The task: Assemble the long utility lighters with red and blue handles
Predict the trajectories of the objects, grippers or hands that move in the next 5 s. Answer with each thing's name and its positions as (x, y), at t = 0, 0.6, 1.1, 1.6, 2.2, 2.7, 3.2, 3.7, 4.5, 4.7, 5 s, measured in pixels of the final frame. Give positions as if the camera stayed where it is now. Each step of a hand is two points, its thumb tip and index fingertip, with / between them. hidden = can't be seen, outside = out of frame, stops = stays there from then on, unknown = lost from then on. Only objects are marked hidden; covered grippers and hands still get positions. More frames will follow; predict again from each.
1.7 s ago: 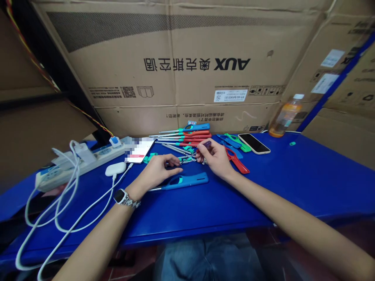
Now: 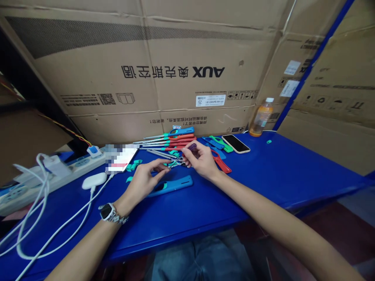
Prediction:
assembled blue long lighter: (165, 187) (171, 185) (173, 181) (173, 181) (172, 181) (159, 186) stops
left hand: (170, 169)/(172, 163) (182, 177)/(182, 167) (186, 182)/(185, 176) (185, 183)/(183, 176) (184, 182)/(182, 176) (174, 158)/(174, 156) (186, 146)/(185, 146) (187, 146)/(184, 148) (183, 146)/(190, 145) (188, 146)/(186, 143) (183, 145)/(188, 147)
right hand: (182, 150)/(184, 153) (186, 145)/(187, 153) (185, 147)/(187, 156) (184, 148)/(187, 156) (181, 151)/(186, 158) (175, 153)/(182, 160) (175, 153)/(178, 156) (172, 157)/(179, 156) (179, 156)/(179, 159) (177, 157)/(181, 155) (178, 156)/(178, 154)

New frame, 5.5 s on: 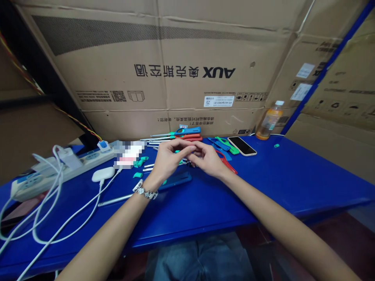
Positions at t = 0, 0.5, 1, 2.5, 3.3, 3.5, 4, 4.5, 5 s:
assembled blue long lighter: (167, 182) (167, 182) (167, 182) (174, 177) (175, 177) (175, 177) (175, 177) (173, 178) (175, 181)
small purple-handled screwdriver: hidden hidden hidden (190, 155) (191, 154) (190, 154) (191, 153) (190, 153) (203, 174)
left hand: (196, 148)/(195, 147) (197, 147)/(194, 148) (195, 145)/(190, 146) (189, 180)/(189, 174) (189, 180)/(189, 173) (189, 180)/(190, 172) (190, 179)/(190, 173) (185, 185)/(185, 172) (183, 185)/(187, 176)
right hand: (184, 156)/(186, 152) (183, 156)/(192, 155) (183, 159)/(189, 157) (188, 147)/(181, 149) (183, 148)/(191, 150) (186, 150)/(183, 147) (185, 154)/(190, 153) (183, 158)/(183, 152) (189, 169)/(191, 172)

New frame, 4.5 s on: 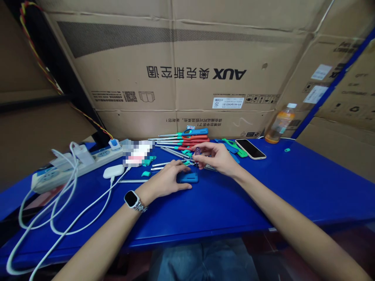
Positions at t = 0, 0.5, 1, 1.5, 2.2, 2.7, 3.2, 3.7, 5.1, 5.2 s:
assembled blue long lighter: (180, 178) (183, 181) (191, 161) (192, 144) (192, 145) (188, 145) stops
small purple-handled screwdriver: (199, 154) (210, 175) (205, 175) stops
blue lighter handle half-shell: hidden hidden (215, 162) (215, 162) (215, 162) (212, 156) (210, 158) (188, 183) stops
left hand: (192, 186)/(192, 173) (190, 185)/(194, 177) (195, 165)/(201, 158) (188, 145)/(194, 141) (189, 146)/(192, 142) (200, 151)/(200, 150) (197, 160)/(203, 147) (184, 190)/(184, 179) (182, 152)/(184, 152) (183, 150)/(184, 149)
right hand: (192, 159)/(192, 152) (196, 170)/(198, 173) (195, 165)/(192, 155) (197, 145)/(190, 138) (199, 144)/(197, 141) (214, 156)/(221, 161) (213, 158)/(217, 163) (197, 169)/(199, 174) (203, 155)/(199, 151) (203, 154)/(199, 150)

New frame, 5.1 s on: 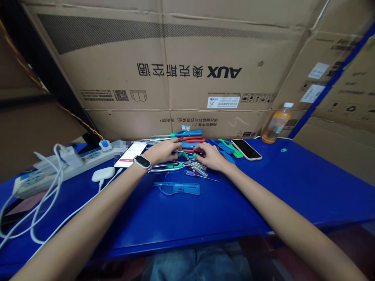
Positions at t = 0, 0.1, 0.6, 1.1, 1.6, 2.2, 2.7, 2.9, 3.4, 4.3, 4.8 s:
metal lighter nozzle tube with wires: hidden hidden hidden hidden (166, 160) (165, 164) (162, 165) (155, 169) (154, 174) (139, 182) (129, 181)
small clear lighter fuel tank: hidden hidden hidden hidden hidden (189, 170) (185, 178) (185, 178) hidden hidden hidden
left hand: (176, 153)/(178, 153) (176, 151)/(178, 150) (177, 156)/(181, 153) (171, 154)/(173, 151) (168, 161)/(169, 160) (168, 161)/(167, 162) (166, 166)/(166, 166) (166, 171)/(163, 171) (168, 180)/(166, 179) (172, 190)/(175, 187) (170, 192)/(174, 189)
right hand: (198, 156)/(194, 152) (197, 155)/(193, 151) (187, 165)/(187, 147) (190, 159)/(190, 148) (190, 163)/(190, 155) (185, 169)/(183, 168) (184, 162)/(186, 164) (183, 166)/(184, 167) (181, 179)/(181, 177) (181, 190)/(181, 191) (181, 189)/(181, 190)

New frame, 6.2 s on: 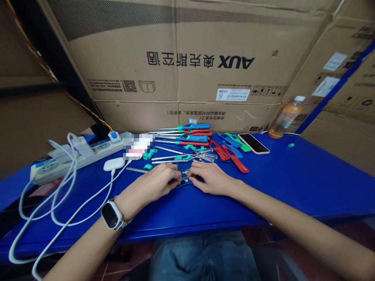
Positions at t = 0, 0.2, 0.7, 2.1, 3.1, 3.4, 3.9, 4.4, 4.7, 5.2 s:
blue lighter handle half-shell: (185, 180) (184, 180) (185, 180) (184, 181) (189, 179) (189, 182) (188, 180) (187, 180) (188, 181) (193, 177)
small clear lighter fuel tank: hidden hidden hidden hidden (196, 169) (194, 169) (198, 179) (195, 178) (196, 178) (197, 173)
left hand: (178, 180)/(178, 187) (178, 180)/(178, 187) (178, 181)/(178, 186) (180, 180)/(178, 185) (184, 186)/(179, 184) (186, 172)/(183, 169) (186, 186)/(186, 176) (188, 186)/(186, 177) (189, 185)/(189, 176) (189, 180)/(193, 176)
right hand: (191, 178)/(189, 180) (191, 179)/(189, 180) (191, 179)/(189, 180) (193, 178)/(191, 180) (191, 171)/(194, 169) (193, 172)/(195, 171) (197, 181)/(195, 182) (198, 180)/(193, 181) (198, 180)/(193, 181) (200, 176)/(193, 176)

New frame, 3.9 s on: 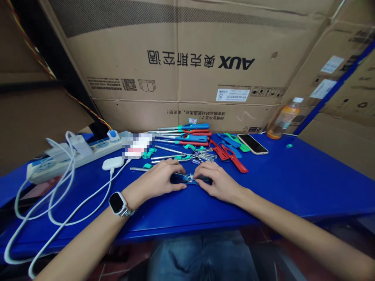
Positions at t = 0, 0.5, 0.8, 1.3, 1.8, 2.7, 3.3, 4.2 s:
blue lighter handle half-shell: (187, 180) (187, 180) (188, 181) (193, 177) (188, 176) (179, 179) stops
metal lighter nozzle tube with wires: (142, 169) (141, 172) (140, 172) (139, 175) (132, 175) (130, 176) (128, 178) (131, 176)
left hand: (186, 186)/(186, 176) (187, 185)/(186, 176) (188, 185)/(189, 176) (188, 180)/(192, 175) (181, 181)/(183, 172) (174, 171)/(175, 176) (170, 174)/(174, 178) (170, 173)/(171, 177)
right hand: (197, 181)/(194, 181) (198, 179)/(193, 181) (197, 179)/(193, 181) (199, 175)/(193, 175) (197, 176)/(198, 178) (184, 171)/(182, 173) (184, 172)/(182, 173) (183, 176)/(187, 179)

